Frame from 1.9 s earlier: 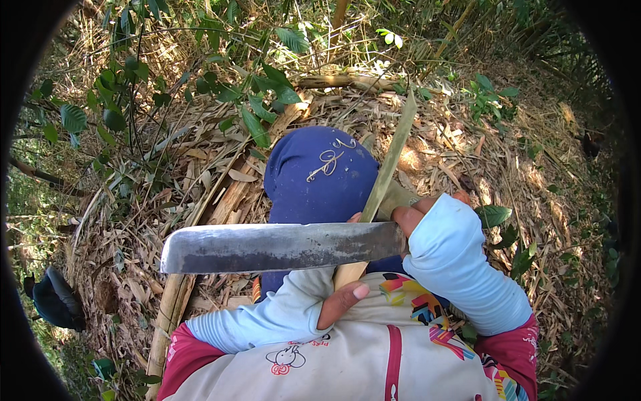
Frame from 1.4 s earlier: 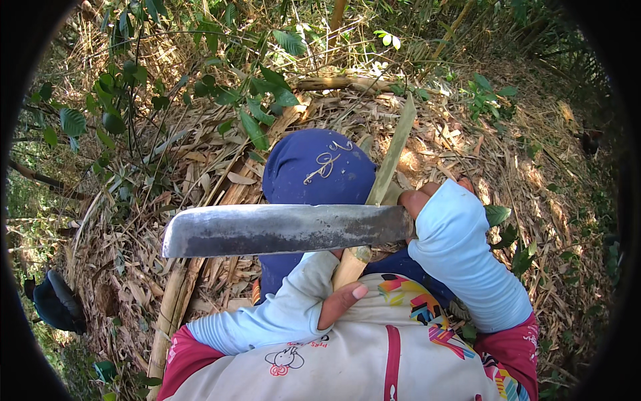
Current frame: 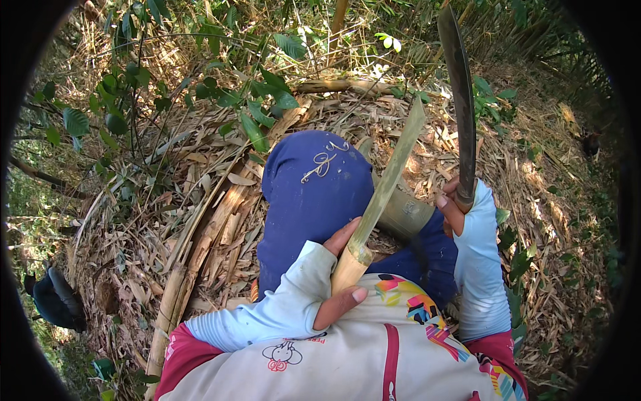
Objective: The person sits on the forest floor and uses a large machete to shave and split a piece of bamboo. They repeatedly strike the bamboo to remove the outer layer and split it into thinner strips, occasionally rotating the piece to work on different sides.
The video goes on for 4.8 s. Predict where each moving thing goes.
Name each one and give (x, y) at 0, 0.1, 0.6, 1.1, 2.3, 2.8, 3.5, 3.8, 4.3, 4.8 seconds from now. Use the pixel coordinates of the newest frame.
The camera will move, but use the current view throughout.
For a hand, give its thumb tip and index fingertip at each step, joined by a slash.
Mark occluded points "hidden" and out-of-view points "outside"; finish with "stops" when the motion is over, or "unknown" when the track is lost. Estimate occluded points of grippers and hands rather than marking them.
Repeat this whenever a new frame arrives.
large steel machete: (465, 115) (460, 119) (314, 264) (315, 265) (441, 95) (323, 236) (304, 241) (304, 235) (305, 221) (329, 156)
pointed carved bamboo piece: (381, 197) (377, 200) (376, 202) (378, 201) (389, 201) (380, 196) (364, 200) stops
left hand: (365, 292)/(351, 223) (365, 291)/(352, 224) (365, 292)/(360, 221) (363, 291)/(352, 218) (364, 296)/(354, 225) (359, 293)/(361, 242) (345, 281)/(347, 229) (343, 281)/(351, 244) (344, 277)/(346, 232) (352, 279)/(344, 219)
right hand: (439, 198)/(449, 191) (436, 207)/(447, 200) (401, 259)/(401, 238) (400, 247)/(403, 236) (441, 187)/(448, 174) (408, 251)/(407, 220) (391, 240)/(393, 231) (388, 231)/(390, 220) (387, 215)/(391, 208) (413, 190)/(412, 168)

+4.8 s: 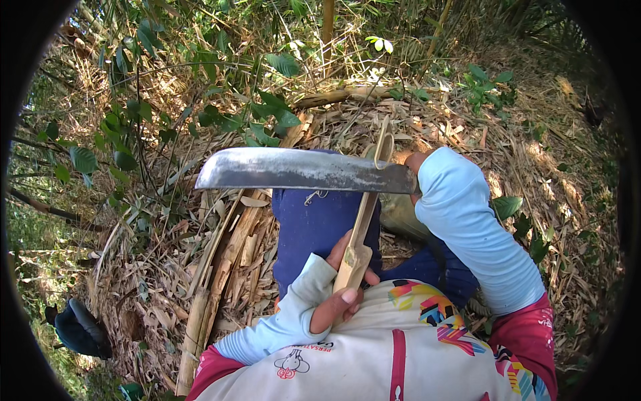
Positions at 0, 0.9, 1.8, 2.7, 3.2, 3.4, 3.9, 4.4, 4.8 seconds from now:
large steel machete: (333, 171) (337, 191) (334, 237) (315, 245) (318, 231) (321, 217) (330, 143) (379, 96) (322, 247)
pointed carved bamboo piece: (366, 211) (359, 225) (358, 215) (356, 219) (359, 207) (354, 233) (354, 224) (358, 219) (364, 218)
left hand: (364, 291)/(353, 233) (350, 285)/(356, 245) (340, 291)/(353, 251) (345, 292)/(355, 253) (346, 290)/(349, 243) (346, 291)/(351, 243) (346, 291)/(354, 248) (344, 295)/(346, 238) (355, 292)/(358, 249)
right hand: (418, 194)/(415, 172) (418, 228)/(416, 207) (415, 245)/(415, 231) (396, 238)/(397, 228) (399, 222)/(400, 213) (406, 224)/(403, 201) (416, 172)/(419, 156) (425, 176)/(429, 159) (405, 260)/(401, 234)

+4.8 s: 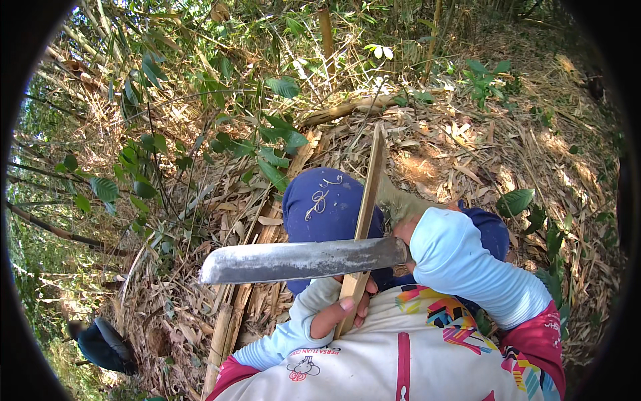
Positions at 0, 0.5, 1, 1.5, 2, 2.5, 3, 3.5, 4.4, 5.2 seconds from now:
large steel machete: (329, 258) (327, 259) (342, 195) (383, 98) (333, 253) (333, 273) (345, 207) (418, 91) (336, 250) (330, 243)
pointed carved bamboo piece: (363, 229) (365, 228) (367, 229) (372, 225) (372, 219) (373, 224) (372, 233) (381, 226) (356, 229) (353, 224)
left hand: (355, 297)/(361, 258) (356, 301)/(365, 268) (361, 300)/(355, 246) (362, 306)/(357, 247) (366, 306)/(359, 249) (368, 306)/(351, 246) (370, 309)/(358, 249) (370, 309)/(360, 249) (348, 296)/(364, 261) (346, 295)/(353, 261)
right hand: (408, 265)/(404, 240) (403, 237)/(407, 231) (421, 215)/(424, 196) (446, 152)/(446, 133) (410, 243)/(409, 230) (406, 255)/(406, 245) (424, 219)/(425, 199) (444, 165)/(449, 154) (414, 259)/(413, 242) (402, 232)/(408, 233)

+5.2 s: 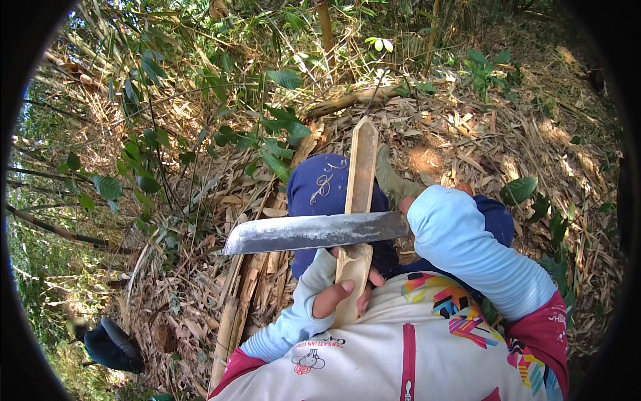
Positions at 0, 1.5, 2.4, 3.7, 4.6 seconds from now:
large steel machete: (335, 230) (425, 66) (337, 244) (382, 98) (355, 218)
pointed carved bamboo piece: (358, 208) (366, 217) (365, 219) (368, 219) (359, 197)
left hand: (352, 280)/(359, 245) (359, 283)/(367, 245) (361, 287)/(376, 250) (364, 293)/(370, 239) (348, 287)/(363, 239)
right hand: (407, 216)/(413, 218) (465, 134)/(466, 122) (412, 249)/(407, 234) (441, 152)/(442, 133) (428, 238)/(421, 210)

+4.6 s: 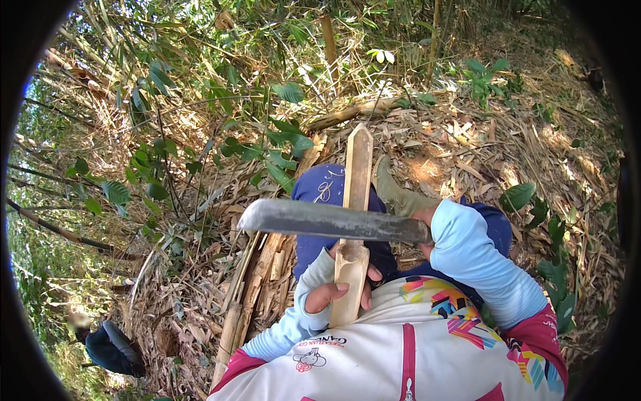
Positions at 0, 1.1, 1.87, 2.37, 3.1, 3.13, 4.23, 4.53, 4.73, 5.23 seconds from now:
large steel machete: (353, 225) (347, 143) (315, 252) (318, 235) (350, 79) (361, 71) (435, 203) (434, 196) stops
pointed carved bamboo piece: (356, 205) (340, 228) (330, 225) (329, 213) (335, 227) (338, 224) (233, 134) (222, 121) (213, 129) (209, 138)
left hand: (345, 288)/(360, 244) (337, 295)/(349, 255) (338, 293)/(359, 272) (335, 299)/(355, 278) (335, 300)/(349, 265) (336, 299)/(349, 262) (244, 159)/(241, 129) (239, 150)/(231, 116) (225, 149)/(226, 117) (181, 143)/(205, 111)
right hand: (422, 243)/(415, 216) (419, 163)/(415, 145) (392, 258)/(382, 235) (391, 226)/(386, 210) (416, 121)/(414, 105) (418, 121)/(416, 106) (432, 223)/(435, 218) (430, 219)/(434, 218) (431, 218)/(433, 218) (431, 221)/(435, 211)

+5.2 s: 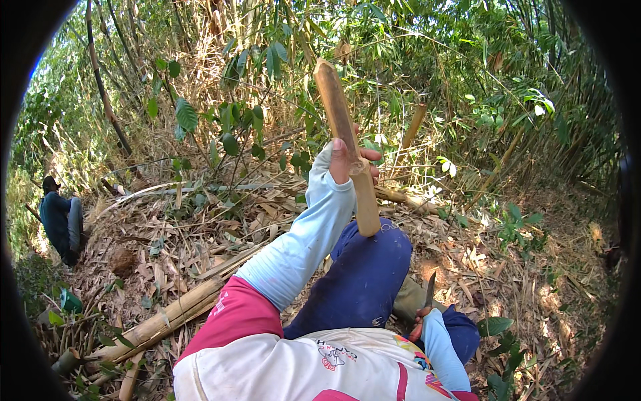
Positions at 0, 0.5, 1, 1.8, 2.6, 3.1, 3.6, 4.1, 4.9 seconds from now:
large steel machete: (430, 295) (430, 296) (430, 296) (508, 214) (401, 233) (404, 229) (429, 202) (416, 220) (420, 214)
pointed carved bamboo piece: (349, 148) (353, 148) (356, 146) (414, 174) (437, 226) (441, 225) (433, 227) (442, 219) (430, 229)
left hand: (339, 137)/(350, 128) (323, 137)/(362, 129) (360, 147)/(362, 127) (415, 205)/(423, 180) (413, 268)/(434, 249) (414, 269)/(436, 245) (413, 266)/(434, 235) (416, 266)/(436, 236) (411, 267)/(437, 233)
right hand: (415, 313)/(422, 308) (418, 310)/(420, 311) (415, 314)/(422, 309) (465, 269)/(491, 245) (445, 272)/(446, 256) (451, 268)/(454, 256) (471, 246)/(477, 233) (449, 266)/(454, 249) (464, 259)/(470, 244)

